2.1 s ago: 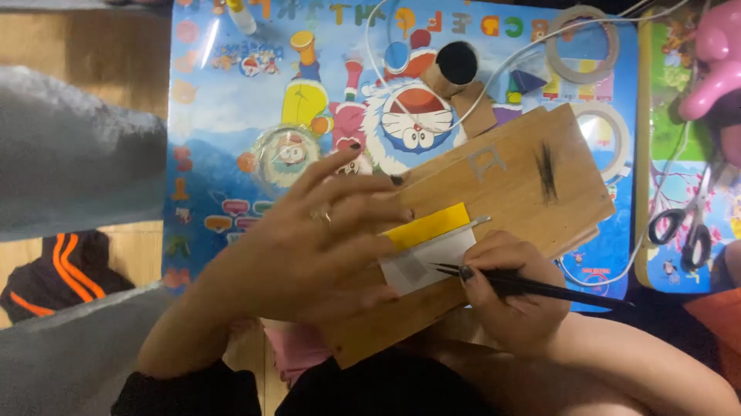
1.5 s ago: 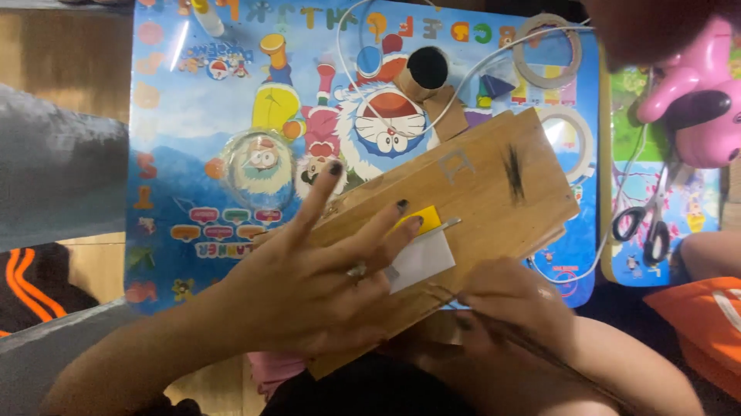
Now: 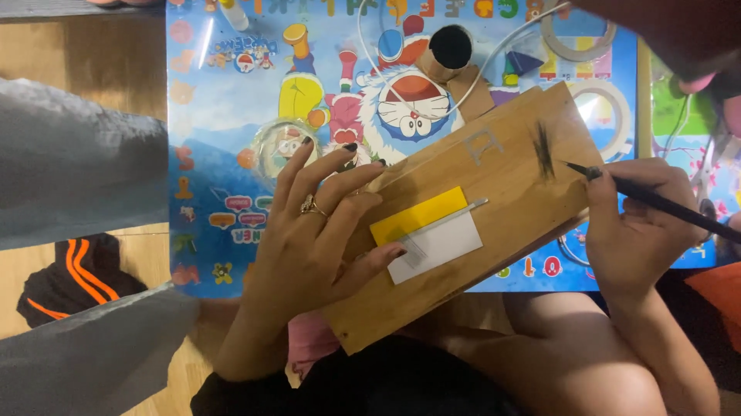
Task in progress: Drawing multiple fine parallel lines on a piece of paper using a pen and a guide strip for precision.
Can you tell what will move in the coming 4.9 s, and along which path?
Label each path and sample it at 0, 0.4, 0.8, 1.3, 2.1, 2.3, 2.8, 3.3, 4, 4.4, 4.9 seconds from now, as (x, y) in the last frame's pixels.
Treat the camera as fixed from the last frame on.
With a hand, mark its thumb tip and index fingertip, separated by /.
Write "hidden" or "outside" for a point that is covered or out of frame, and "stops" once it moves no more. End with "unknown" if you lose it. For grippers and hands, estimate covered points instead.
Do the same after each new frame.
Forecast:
black tweezers: (655, 201) (650, 190) (671, 199) (664, 213) (612, 173) (608, 172) (605, 169) (518, 257) (502, 244) (506, 242) (512, 241)
left hand: (405, 244)/(379, 196) (405, 244)/(379, 199) (405, 243)/(380, 196) (407, 242)/(377, 198) (401, 264)/(373, 209) (415, 281)/(382, 209) (419, 284)/(390, 237) (408, 276)/(368, 258) (394, 270)/(401, 241) (410, 277)/(403, 235) (384, 268)/(409, 237)
right hand: (602, 164)/(610, 177) (603, 162)/(614, 171) (614, 162)/(617, 172) (612, 166)/(615, 176) (541, 161)/(544, 164) (540, 162)/(541, 165) (540, 155)/(540, 160) (479, 246)/(485, 244) (470, 234)/(476, 234) (477, 235)/(483, 231) (477, 234)/(484, 232)

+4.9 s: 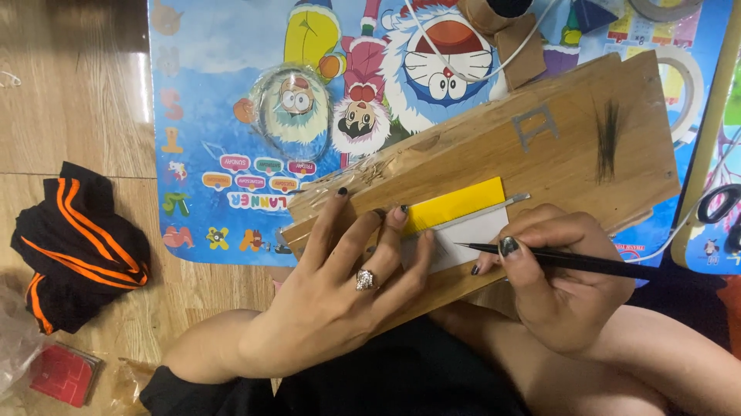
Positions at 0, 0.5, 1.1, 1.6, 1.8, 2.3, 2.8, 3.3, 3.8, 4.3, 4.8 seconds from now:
black tweezers: (558, 259) (556, 258) (555, 258) (547, 258) (546, 258) (544, 258) (545, 261) (544, 261) (543, 262) (540, 258) (538, 257)
left hand: (396, 272)/(430, 237) (399, 272)/(427, 238) (400, 270)/(426, 235) (407, 272)/(419, 247) stops
right hand: (514, 242)/(523, 242) (515, 244)/(521, 238) (512, 244)/(518, 237) (502, 244)/(506, 243) (501, 242)/(510, 242) (503, 242)/(511, 242) (500, 244)/(503, 249) (504, 252)/(511, 243) (501, 247)/(501, 249) (500, 244)/(508, 243) (497, 243)/(505, 241)

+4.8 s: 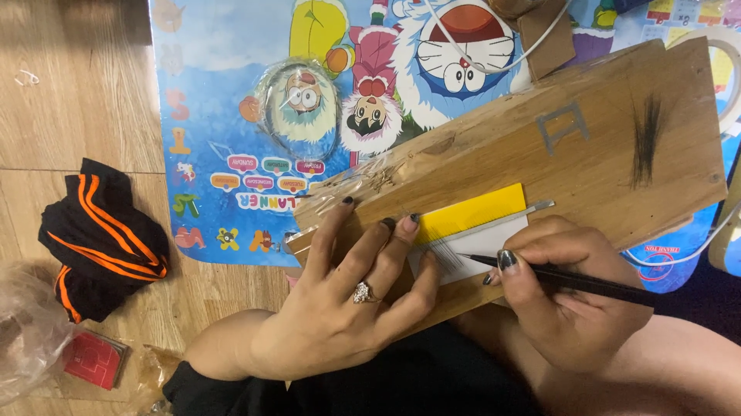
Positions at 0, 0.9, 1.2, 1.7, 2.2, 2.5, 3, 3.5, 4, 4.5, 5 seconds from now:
black tweezers: (559, 277) (569, 282) (576, 291) (573, 292) (575, 288) (572, 286) (572, 289) (585, 294) (580, 296) outside outside
left hand: (420, 287)/(427, 261) (442, 296)/(408, 258) (440, 297)/(392, 280) (441, 296)/(391, 279) (438, 297)/(393, 279) (438, 296)/(391, 281) (438, 296)/(393, 280) (437, 297)/(393, 277) (447, 313)/(439, 235) (466, 320)/(447, 246) (459, 312)/(438, 247)
right hand: (514, 259)/(523, 258) (515, 260)/(524, 248) (495, 269)/(494, 248) (496, 269)/(503, 247) (493, 264)/(498, 245) (492, 265)/(496, 244) (492, 262)/(497, 247) (501, 264)/(502, 256) (515, 280)/(523, 261) outside (737, 213)/outside

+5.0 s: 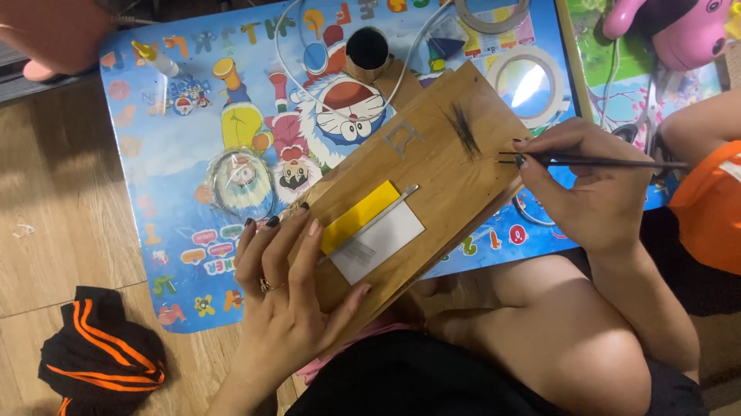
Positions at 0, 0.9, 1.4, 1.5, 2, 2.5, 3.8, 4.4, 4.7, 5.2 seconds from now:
black tweezers: (594, 162) (579, 131) (435, 110) (440, 106) (478, 117) (476, 175) (504, 155) (495, 168) (506, 147) (492, 222)
left hand: (370, 282)/(317, 226) (366, 285)/(319, 225) (364, 286)/(322, 223) (364, 286)/(322, 223) (363, 284)/(321, 220) (358, 286)/(318, 224) (356, 288)/(319, 227) (354, 288)/(319, 227) (356, 288)/(319, 227) (343, 268)/(313, 231)
right hand: (524, 154)/(527, 148) (503, 170)/(509, 161) (412, 146)/(396, 153) (421, 141)/(375, 138) (420, 156)/(419, 128) (421, 166)/(432, 154) (451, 152)/(455, 147) (442, 152)/(448, 155) (449, 147)/(457, 151) (440, 218)/(451, 217)

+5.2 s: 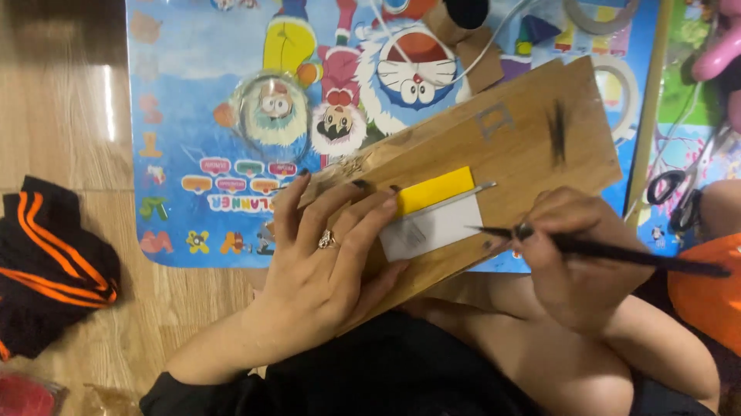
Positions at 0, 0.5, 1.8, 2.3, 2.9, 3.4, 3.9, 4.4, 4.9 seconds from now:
black tweezers: (596, 250) (526, 236) (516, 240) (521, 240) (558, 240) (631, 304) outside (691, 193) (682, 187)
left hand: (404, 252)/(391, 203) (408, 246)/(379, 228) (407, 246)/(412, 221) (410, 255)/(413, 216) (406, 266)/(425, 219) (445, 296)/(417, 223) (417, 271)/(418, 217) (408, 264)/(380, 168) (427, 255)/(393, 162)
right hand: (529, 226)/(543, 228) (484, 224)/(481, 225) (470, 230)/(466, 242) (471, 231)/(469, 235) (488, 228)/(493, 231) (554, 282)/(561, 286) (683, 199)/(725, 185) (633, 160)/(641, 161) (631, 152)/(634, 157)

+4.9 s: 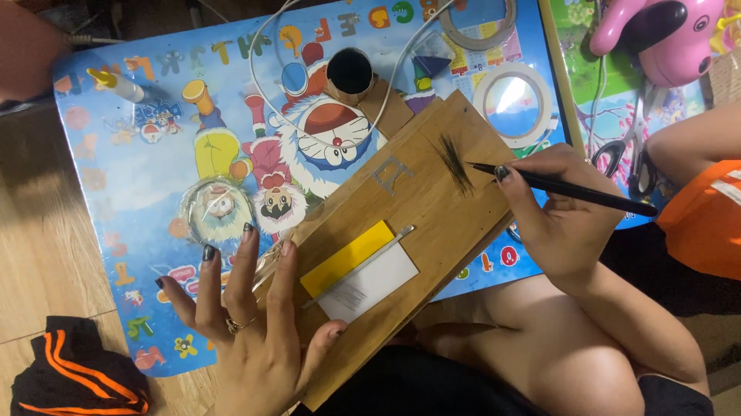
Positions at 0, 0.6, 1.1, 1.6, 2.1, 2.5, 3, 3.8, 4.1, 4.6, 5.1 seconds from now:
black tweezers: (562, 187) (566, 189) (589, 190) (533, 227) (506, 218) (515, 218) (521, 222) (524, 218) (528, 217) (527, 217) (542, 217)
left hand: (349, 320)/(292, 247) (351, 319)/(294, 248) (348, 311)/(294, 246) (350, 310)/(296, 244) (350, 307)/(295, 245) (348, 305)/(294, 244) (346, 301)/(296, 243) (467, 305)/(421, 204) (458, 293)/(415, 203) (454, 288)/(430, 194) (450, 283)/(425, 197)
right hand: (508, 167)/(514, 171) (514, 162)/(514, 171) (539, 157)/(536, 167) (479, 206)/(479, 201) (453, 199)/(457, 191) (461, 206)/(463, 193) (465, 213)/(465, 200) (466, 218)/(465, 203) (471, 217)/(468, 203) (468, 215)/(467, 200) (483, 214)/(479, 199)

